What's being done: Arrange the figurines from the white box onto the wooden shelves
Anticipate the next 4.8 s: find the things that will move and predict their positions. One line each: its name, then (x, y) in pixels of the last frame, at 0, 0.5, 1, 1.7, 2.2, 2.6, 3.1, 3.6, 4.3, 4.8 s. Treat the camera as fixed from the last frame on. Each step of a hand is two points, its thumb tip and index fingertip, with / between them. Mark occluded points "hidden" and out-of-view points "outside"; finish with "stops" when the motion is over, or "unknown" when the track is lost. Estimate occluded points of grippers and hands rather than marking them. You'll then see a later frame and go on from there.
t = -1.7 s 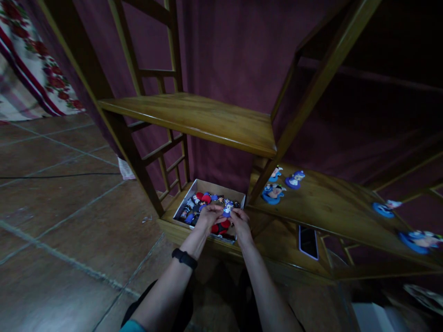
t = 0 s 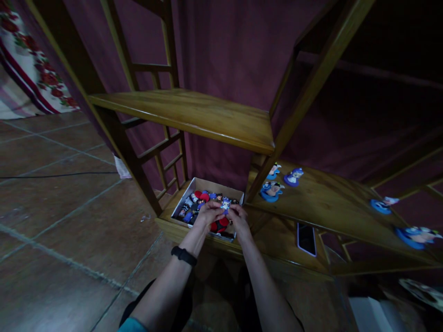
small white and purple figurine: (226, 204) (228, 204) (226, 207) (224, 204) (224, 208) (223, 209) (222, 230) (237, 270) (233, 266) (241, 266)
round purple figurine base: (225, 209) (225, 209) (223, 213) (223, 210) (224, 213) (222, 213) (221, 239) (237, 279) (232, 273) (234, 268)
left hand: (226, 210)/(220, 207) (226, 212)/(221, 206) (222, 215)/(220, 209) (221, 211)/(219, 206) (226, 212)/(221, 209) (223, 213)/(220, 210) (218, 234)/(218, 230) (230, 269)/(230, 268) (229, 263)/(227, 263) (235, 279)/(232, 265)
right hand: (229, 209)/(228, 207) (228, 209)/(227, 204) (225, 213)/(224, 206) (228, 211)/(227, 207) (226, 212)/(226, 209) (227, 213)/(226, 211) (232, 241)/(229, 233) (246, 283)/(244, 276) (240, 276)/(239, 269) (239, 276)/(239, 261)

